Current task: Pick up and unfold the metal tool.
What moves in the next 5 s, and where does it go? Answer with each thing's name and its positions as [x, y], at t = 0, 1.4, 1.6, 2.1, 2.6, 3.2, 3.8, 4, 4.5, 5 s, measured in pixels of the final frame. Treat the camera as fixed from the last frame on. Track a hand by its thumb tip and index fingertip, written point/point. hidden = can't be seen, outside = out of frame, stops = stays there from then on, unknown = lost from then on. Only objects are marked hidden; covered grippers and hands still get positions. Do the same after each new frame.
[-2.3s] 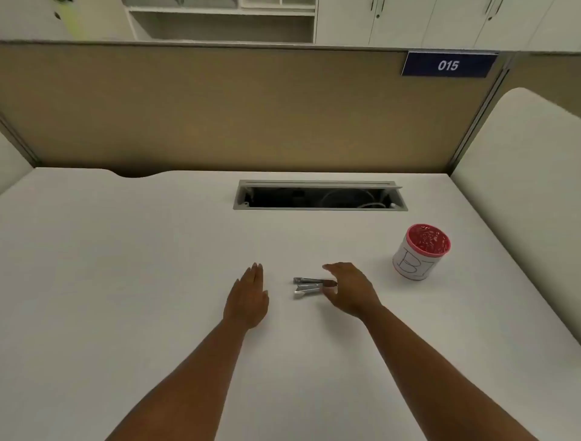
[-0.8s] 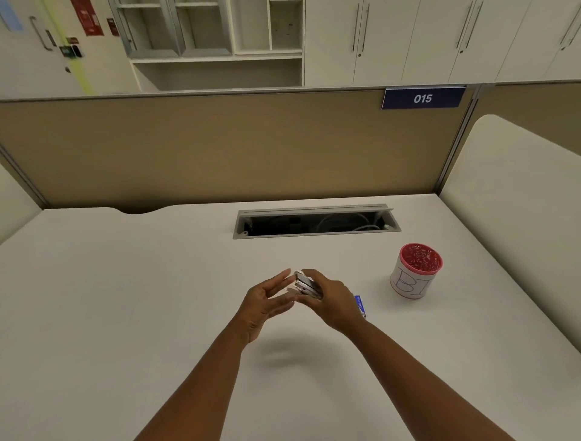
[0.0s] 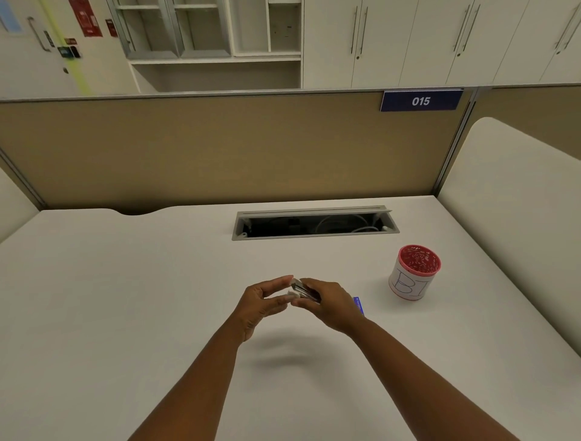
metal stapler: [306, 291] [310, 295] [310, 293] [311, 289] [316, 293] [305, 300] [304, 295] [305, 296] [298, 294] [294, 288]
left hand: [293, 295]/[293, 276] [294, 294]/[296, 298] [294, 295]/[297, 298] [285, 287]/[291, 292] [303, 276]/[309, 279] [285, 271]/[304, 281] [289, 267]/[302, 277] [292, 267]/[302, 279] [274, 263]/[288, 265] [255, 255]/[275, 257]
right hand: [291, 297]/[294, 283] [295, 302]/[300, 274] [297, 296]/[301, 281] [297, 292]/[301, 279] [315, 269]/[303, 277] [305, 265]/[305, 278] [307, 265]/[308, 278] [309, 265]/[308, 279] [307, 260]/[309, 271] [317, 302]/[313, 289]

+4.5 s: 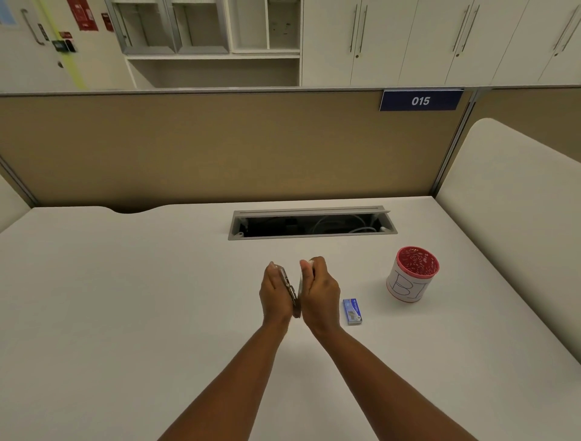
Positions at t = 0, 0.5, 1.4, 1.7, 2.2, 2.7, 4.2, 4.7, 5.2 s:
metal stapler: [294, 296] [290, 291] [306, 309] [306, 312] [310, 313] [303, 313] [314, 318] [313, 328] [311, 330]
left hand: [270, 265]/[285, 267] [250, 257]/[271, 258] [275, 261]/[290, 267] [278, 264]/[293, 270] [281, 268]/[295, 275] [268, 271]/[284, 279] [279, 292]/[292, 293] [280, 291]/[296, 298] [278, 292]/[295, 300]
right hand: [304, 262]/[306, 274] [314, 305]/[310, 292] [292, 284]/[281, 265] [292, 289]/[284, 270] [295, 293]/[293, 285] [299, 296]/[298, 294] [313, 323]/[304, 318] [304, 316]/[297, 305] [304, 314]/[305, 314]

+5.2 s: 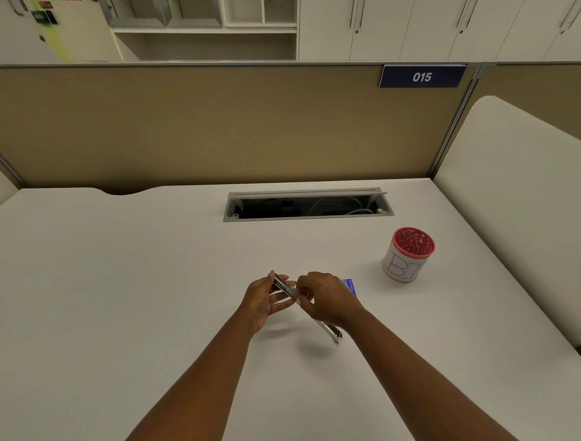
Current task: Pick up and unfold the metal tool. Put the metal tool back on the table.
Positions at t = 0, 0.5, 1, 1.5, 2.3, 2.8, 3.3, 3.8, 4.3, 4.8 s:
metal stapler: [307, 308] [300, 303] [277, 312] [284, 300] [292, 285] stops
short piece of staples: hidden [314, 270] [324, 315] [325, 317] [326, 319] [326, 319] [323, 310] [313, 306] [303, 302] [303, 301]
left hand: [274, 272]/[291, 280] [264, 275]/[280, 280] [243, 285]/[257, 288] [246, 283]/[260, 285] [254, 286]/[254, 284] [255, 284]/[251, 283] [303, 300]/[306, 312] [312, 309]/[314, 312] [301, 301]/[303, 302] [301, 298]/[303, 301]
right hand: [300, 293]/[301, 293] [318, 270]/[316, 270] [326, 316]/[321, 310] [303, 326]/[305, 306] [321, 282]/[316, 276] [330, 285]/[328, 283] [321, 309]/[320, 306] [312, 309]/[311, 307] [328, 303]/[328, 302] [334, 305]/[330, 299]

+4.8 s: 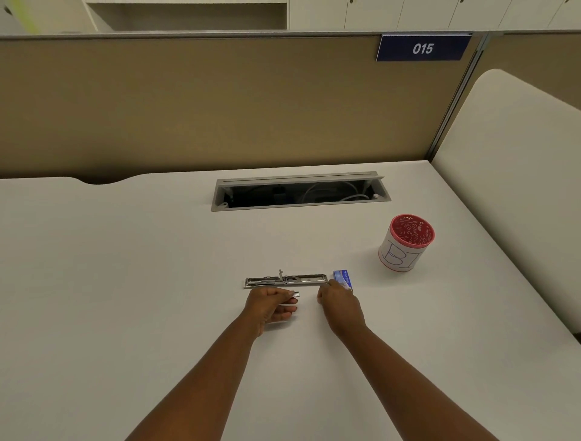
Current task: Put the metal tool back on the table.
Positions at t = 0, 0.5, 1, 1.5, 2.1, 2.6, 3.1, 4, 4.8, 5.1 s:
short piece of staples: [296, 295] [295, 293] [294, 295] [297, 294] [299, 293] [308, 289] [337, 274] [415, 234] hidden hidden
left hand: [294, 293]/[295, 295] [291, 292]/[293, 294] [292, 294]/[293, 296] [294, 292]/[296, 295] [297, 291]/[298, 294] [304, 285]/[306, 287] [334, 272]/[336, 275] [344, 281]/[347, 283] [324, 306]/[328, 308] [317, 305]/[323, 306]
right hand: [329, 297]/[325, 291] [333, 293]/[327, 286] [325, 297]/[321, 296] [327, 296]/[322, 281] [373, 249]/[364, 251] [425, 226]/[422, 229] [355, 273]/[353, 259] [417, 232]/[422, 232] [425, 232]/[422, 228] [384, 250]/[379, 244]

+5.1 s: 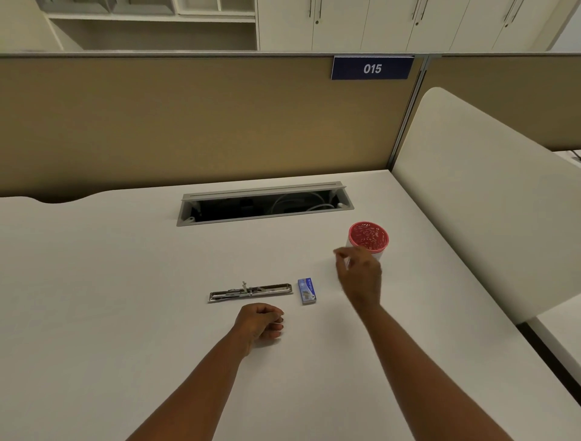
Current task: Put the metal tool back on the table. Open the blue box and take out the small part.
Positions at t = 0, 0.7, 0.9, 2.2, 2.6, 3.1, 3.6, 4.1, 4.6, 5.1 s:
small blue staple box: [307, 291] [309, 283] [307, 284] [278, 299] [280, 298] [280, 298] [286, 297] [285, 296] [286, 293] [286, 290]
left hand: [280, 315]/[284, 316] [257, 306]/[264, 309] [264, 303]/[273, 304] [273, 300]/[276, 291] [274, 300]/[277, 290] [274, 297]/[277, 290] [280, 297]/[284, 290] [276, 296]/[284, 289] [278, 292]/[283, 286] [275, 289]/[281, 283]
right hand: [340, 257]/[336, 252] [310, 291]/[311, 280] [310, 295]/[310, 278] [292, 291]/[291, 283] [304, 290]/[302, 285] [296, 289]/[297, 290] [305, 295]/[302, 297] [303, 294]/[303, 296] [304, 291]/[300, 290] [308, 283]/[305, 286]

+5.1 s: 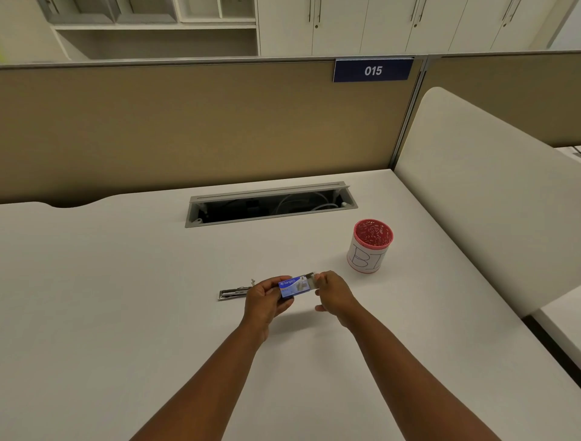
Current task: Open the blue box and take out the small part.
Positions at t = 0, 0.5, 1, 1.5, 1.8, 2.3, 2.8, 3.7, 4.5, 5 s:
small blue staple box: [295, 286] [293, 289] [288, 287] [279, 287] [283, 287] [290, 289] [289, 290] [292, 293] [295, 290] [333, 280]
longer strip of staples: hidden [332, 270] [323, 291] [315, 311] stops
left hand: [285, 285]/[290, 279] [286, 291]/[290, 282] [283, 291]/[285, 279] [274, 290]/[276, 280] [278, 291]/[280, 280] [284, 292]/[289, 281] [283, 292]/[287, 283] [285, 294]/[290, 284] [284, 289]/[291, 282] [266, 305]/[268, 304]
right hand: [317, 279]/[313, 282] [332, 270]/[333, 269] [325, 296]/[320, 288] [315, 312]/[312, 299] [323, 287]/[324, 273] [312, 286]/[312, 272] [312, 285]/[306, 277] [311, 284]/[309, 280] [305, 291]/[307, 274] [332, 289]/[339, 278]

